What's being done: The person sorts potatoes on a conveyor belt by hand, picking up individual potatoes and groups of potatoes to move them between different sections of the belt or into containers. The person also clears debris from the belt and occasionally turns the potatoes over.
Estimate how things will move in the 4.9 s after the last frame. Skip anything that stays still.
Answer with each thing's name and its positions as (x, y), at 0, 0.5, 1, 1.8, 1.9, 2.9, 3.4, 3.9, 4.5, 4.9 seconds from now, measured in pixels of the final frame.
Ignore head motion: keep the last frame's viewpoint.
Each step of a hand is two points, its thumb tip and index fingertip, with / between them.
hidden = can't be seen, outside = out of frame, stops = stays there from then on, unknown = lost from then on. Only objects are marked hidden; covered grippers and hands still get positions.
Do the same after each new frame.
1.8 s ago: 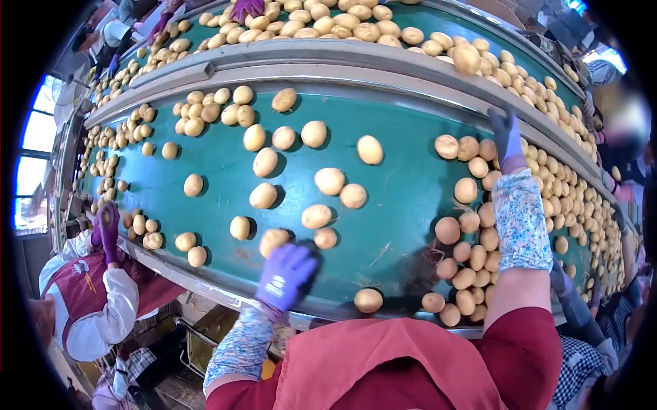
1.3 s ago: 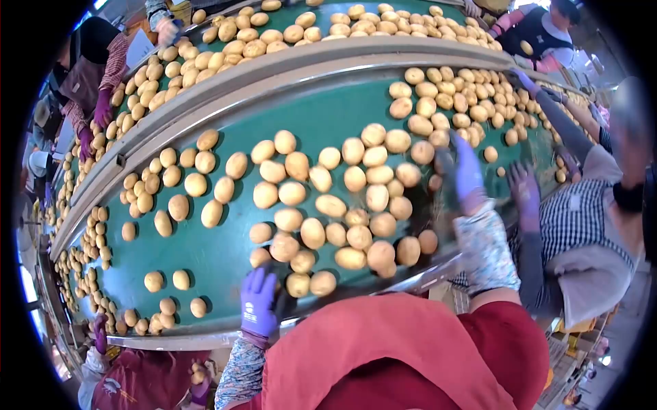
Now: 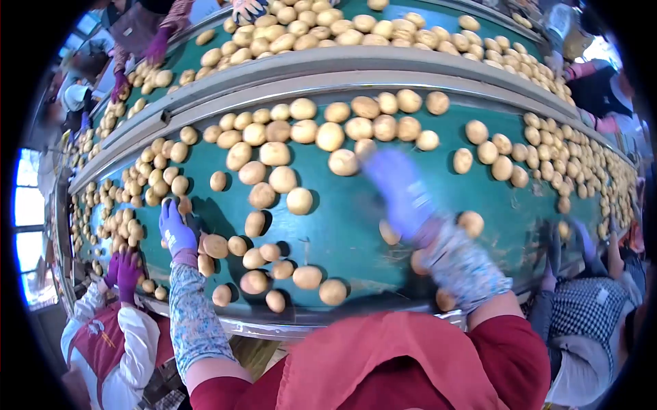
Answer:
handful of small potatoes: hidden hidden hidden (253, 270) (289, 350) (254, 364) hidden hidden hidden hidden
large round potato: hidden hidden hidden hidden hidden hidden hidden (129, 209) (126, 211) (118, 198)
left hand: (190, 214)/(182, 199) (315, 289)/(322, 272) (156, 198)/(146, 186) (202, 226)/(192, 213) (195, 241)/(188, 227) (209, 318)/(215, 308) (130, 240)/(130, 230) (126, 263)/(119, 253) (129, 264)/(128, 255) (96, 239)/(90, 232)
right hand: (379, 188)/(370, 161) (307, 190)/(305, 164) (234, 131)/(238, 121) (247, 277)/(251, 237) (287, 356)/(295, 322) (256, 358)/(256, 342) (192, 333)/(195, 325) (192, 199)/(199, 181) (128, 211)/(127, 201) (118, 202)/(121, 191)

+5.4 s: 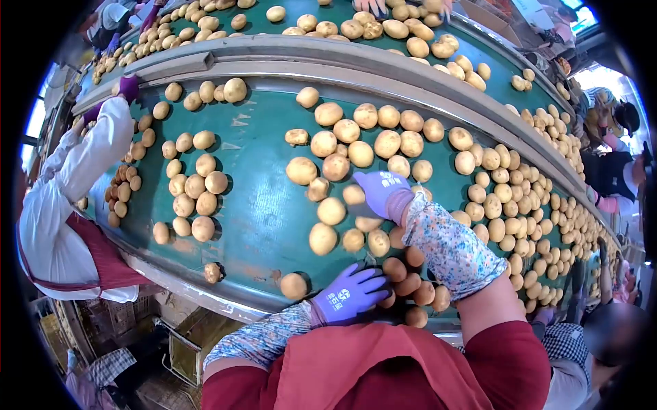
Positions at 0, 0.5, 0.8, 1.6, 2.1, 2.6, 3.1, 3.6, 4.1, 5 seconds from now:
handful of blemished potatoes: hidden hidden hidden hidden hidden (119, 267) (95, 269) (89, 255) (82, 247) (70, 301)
small scarred potato: (297, 137) (297, 137) (297, 137) (265, 136) hidden hidden hidden hidden hidden hidden
left hand: (372, 306)/(386, 294) (292, 278)/(305, 265) (180, 198)/(180, 180) (171, 233)/(176, 216) (123, 247)/(131, 233) (113, 245)/(123, 241) (93, 252)/(100, 252) (84, 243)/(90, 237) (87, 249)/(84, 248) (70, 293)/(69, 293)
right hand: (358, 198)/(357, 183) (334, 182)/(325, 162) (326, 128)/(329, 125) (244, 140)/(249, 127) (186, 190)/(183, 174) (153, 223)/(156, 202) (109, 263)/(104, 246) (104, 235)/(109, 234) (103, 199)/(102, 185) (87, 217)/(89, 205)

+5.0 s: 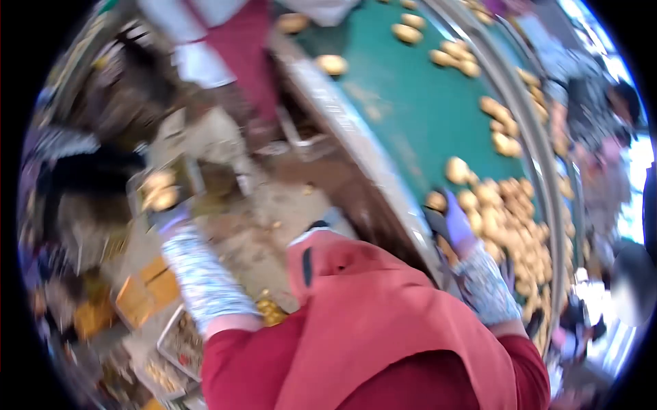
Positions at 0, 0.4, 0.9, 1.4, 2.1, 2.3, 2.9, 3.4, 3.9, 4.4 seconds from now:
brownish potato: (436, 202) (372, 174) hidden hidden hidden hidden hidden hidden hidden hidden
handful of rough potatoes: hidden hidden hidden hidden hidden hidden (405, 61) (332, 13) (319, 26) outside
left hand: (171, 178)/(167, 174) (304, 157)/(329, 147) (189, 130)/(197, 127) (438, 226)/(458, 226) (360, 54)/(373, 40) (402, 49)/(404, 37) (408, 54)/(409, 69) (339, 6)/(351, 16) (318, 23)/(330, 32) outside
right hand: (430, 211)/(435, 194) (391, 199)/(395, 169) (481, 254)/(489, 251) (478, 233)/(483, 233) (507, 126)/(509, 130) (480, 99)/(480, 102) (498, 135)/(501, 142) (473, 82)/(486, 88) (455, 23)/(459, 26) (370, 21)/(394, 9)

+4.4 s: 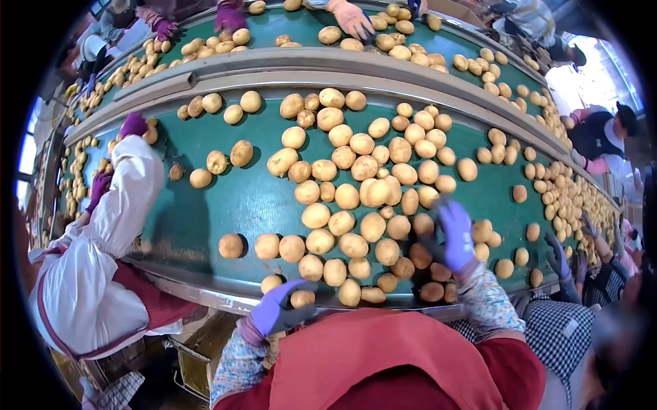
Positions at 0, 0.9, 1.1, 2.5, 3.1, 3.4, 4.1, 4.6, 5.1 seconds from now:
handful of rough potatoes: (302, 299) (158, 242) (171, 241) (144, 231) (124, 266) (112, 257) (101, 228) (107, 223) (82, 222)
left hand: (310, 310)/(311, 285) (163, 240)/(163, 226) (157, 230)/(176, 220) (142, 227)/(151, 223) (117, 258)/(127, 250) (105, 250)/(113, 237) (96, 223)/(103, 216) (110, 219)/(107, 218) (80, 219)/(81, 215)
right hand: (427, 240)/(436, 206) (311, 116)/(305, 92) (293, 136)/(298, 115) (220, 203)/(213, 186) (150, 220)/(142, 211) (131, 241)/(131, 232) (101, 212)/(103, 201) (175, 125)/(179, 108) (116, 171)/(115, 164)

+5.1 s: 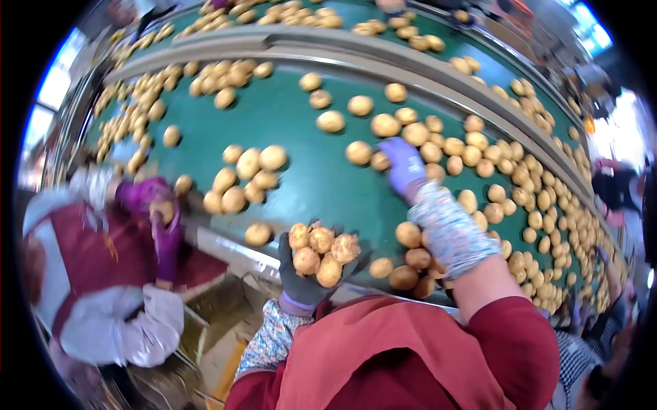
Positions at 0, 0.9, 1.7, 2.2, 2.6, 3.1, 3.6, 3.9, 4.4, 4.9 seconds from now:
handful of rough potatoes: (321, 253) (207, 358) hidden hidden hidden hidden hidden hidden hidden hidden
pile of yellow potatoes: hidden hidden (263, 175) (263, 175) (258, 144) (159, 96) (110, 84) hidden hidden hidden
heap of yellow potatoes: hidden hidden hidden hidden hidden hidden hidden hidden (144, 134) (101, 138)
left hand: (310, 244)/(310, 231) (201, 356)/(206, 351) (164, 220)/(182, 220) (303, 267)/(328, 259) (255, 225)/(274, 223) (155, 148)/(164, 132) (138, 158)/(140, 140) (147, 208)/(161, 199) (160, 194)/(168, 185) (120, 141)/(124, 132)
right hand: (385, 161)/(382, 146) (221, 343)/(203, 336) (379, 213)/(402, 198) (401, 234)/(430, 227) (361, 115)/(369, 109) (177, 99)/(177, 76) (205, 144)/(218, 131) (278, 141)/(300, 125) (158, 109)/(170, 91) (92, 116)/(99, 105)

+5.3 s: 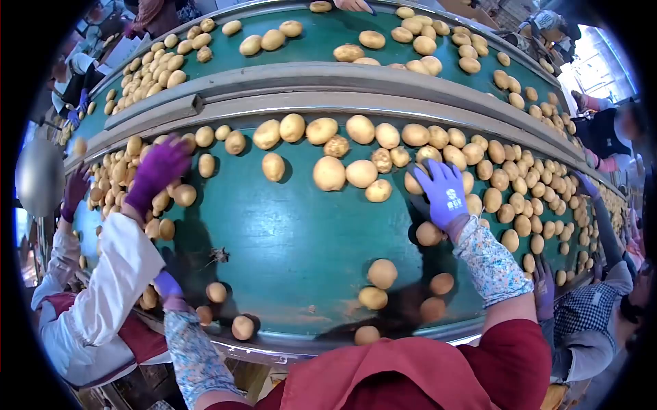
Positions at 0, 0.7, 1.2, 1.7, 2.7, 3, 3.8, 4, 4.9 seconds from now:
oval yellow potato: (418, 180) (293, 203) (239, 257) (239, 257) hidden hidden hidden hidden hidden
cluster of potatoes: hidden (172, 299) (170, 289) (188, 291) (200, 282) (200, 282) hidden hidden hidden
oblong yellow potato: hidden hidden (242, 177) (270, 163) hidden hidden hidden hidden hidden
handful of damaged potatoes: hidden hidden hidden hidden (226, 317) (203, 297) (108, 264) (110, 251) (87, 269)
left hand: (155, 249)/(148, 240) (238, 324)/(229, 302) (195, 311)/(189, 294) (170, 300)/(160, 287) (234, 327)/(241, 307) (207, 303)/(205, 284) (101, 256)/(106, 244) (103, 245)/(111, 237) (81, 268)/(88, 258)
right hand: (421, 190)/(415, 168) (294, 205)/(277, 188) (252, 222)/(249, 201) (273, 169)/(274, 157) (413, 146)/(433, 143) (243, 225)/(251, 211) (117, 212)/(117, 200) (106, 247)/(102, 237) (121, 223)/(121, 215)

